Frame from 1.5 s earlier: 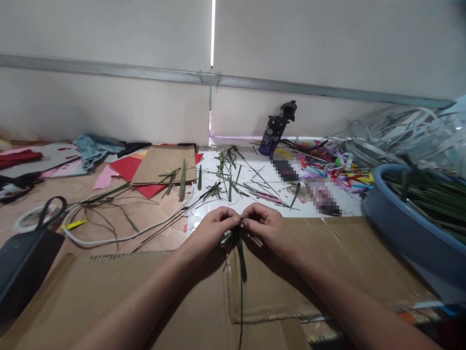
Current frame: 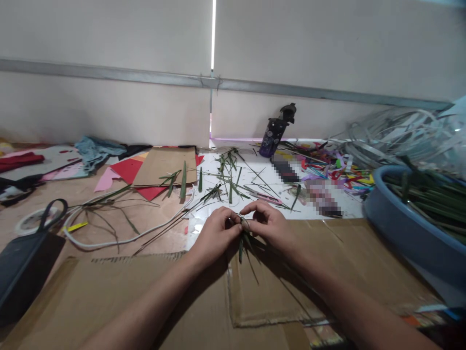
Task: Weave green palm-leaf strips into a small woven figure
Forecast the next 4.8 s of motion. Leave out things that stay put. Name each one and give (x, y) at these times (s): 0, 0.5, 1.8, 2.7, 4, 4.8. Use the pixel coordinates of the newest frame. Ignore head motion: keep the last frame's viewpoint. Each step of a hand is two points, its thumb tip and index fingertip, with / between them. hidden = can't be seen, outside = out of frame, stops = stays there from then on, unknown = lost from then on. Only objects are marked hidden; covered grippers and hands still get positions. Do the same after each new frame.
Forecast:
left hand: (241, 226)/(238, 229) (239, 226)/(240, 231) (234, 211)/(240, 216) (246, 223)/(238, 228) (243, 218)/(234, 223) (245, 220)/(231, 223)
right hand: (244, 223)/(243, 216) (245, 219)/(247, 218) (247, 218)/(244, 224) (239, 230)/(238, 237) (233, 230)/(238, 230) (237, 227)/(244, 230)

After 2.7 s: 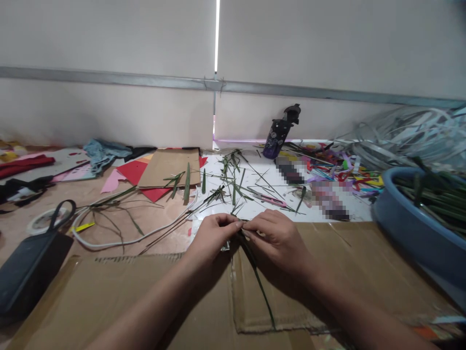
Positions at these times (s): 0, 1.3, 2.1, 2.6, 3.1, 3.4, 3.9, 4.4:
left hand: (250, 226)/(241, 230) (247, 220)/(238, 225) (248, 222)/(234, 225) (248, 225)/(239, 231) (243, 230)/(236, 230) (239, 228)/(243, 236) (241, 219)/(243, 225) (242, 228)/(250, 228)
right hand: (243, 232)/(241, 239) (236, 233)/(242, 232) (240, 230)/(248, 232) (249, 226)/(248, 234) (251, 224)/(246, 233) (250, 226)/(246, 233) (250, 220)/(247, 224) (254, 219)/(249, 225)

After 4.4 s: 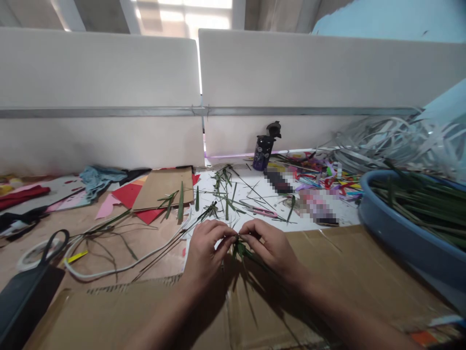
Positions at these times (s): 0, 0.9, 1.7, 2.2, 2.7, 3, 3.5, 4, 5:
green woven palm-leaf figure: (240, 247) (244, 247) (246, 254) (247, 254) (246, 254) (246, 254) (244, 253) (239, 252) (239, 254)
left hand: (233, 244)/(241, 244) (246, 242)/(237, 247) (244, 246)/(234, 246) (244, 246)/(235, 246) (245, 246)/(238, 245) (244, 241)/(236, 247) (242, 240)/(237, 244) (236, 242)/(233, 244) (239, 244)/(235, 247)

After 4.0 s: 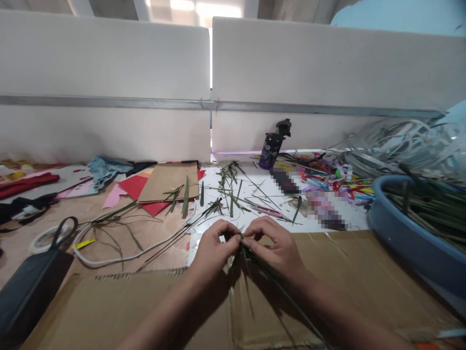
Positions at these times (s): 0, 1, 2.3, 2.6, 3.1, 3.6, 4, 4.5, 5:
left hand: (241, 239)/(238, 240) (244, 241)/(240, 244) (240, 237)/(243, 244) (240, 238)/(241, 245) (243, 238)/(238, 243) (246, 237)/(241, 242) stops

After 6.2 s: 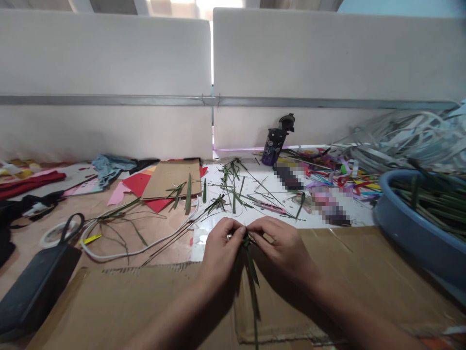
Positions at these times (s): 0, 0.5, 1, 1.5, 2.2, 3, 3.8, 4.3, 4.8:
left hand: (245, 229)/(243, 240) (245, 230)/(242, 245) (247, 228)/(242, 237) (247, 228)/(245, 229) (247, 227)/(242, 233) (245, 224)/(246, 229) (247, 232)/(247, 235) (244, 236)/(245, 236) unknown
right hand: (253, 231)/(248, 237) (255, 233)/(250, 240) (256, 229)/(255, 237) (253, 229)/(253, 233) (252, 230)/(249, 234) (256, 227)/(254, 233) (261, 226)/(259, 232) (263, 222)/(263, 227) (254, 230)/(252, 222)

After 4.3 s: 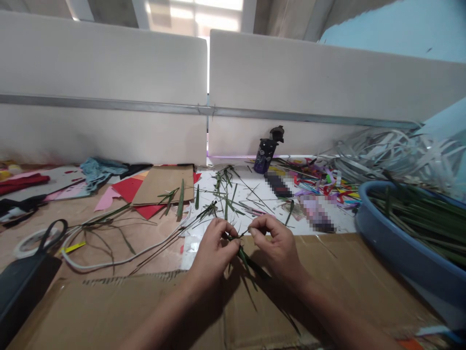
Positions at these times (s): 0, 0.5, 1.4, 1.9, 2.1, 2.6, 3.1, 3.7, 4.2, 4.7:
green woven palm-leaf figure: (241, 250) (239, 246) (252, 232) (253, 232) (248, 234) (247, 237) (245, 223) (235, 232) (239, 238) (240, 242)
right hand: (254, 230)/(253, 234) (245, 237)/(243, 230) (250, 219)/(256, 221) (252, 220)/(253, 220) (251, 222)/(253, 222) (249, 222)/(253, 226) (247, 229)/(251, 229) (248, 228)/(248, 224) (244, 232)/(246, 227) (243, 236)/(248, 232)

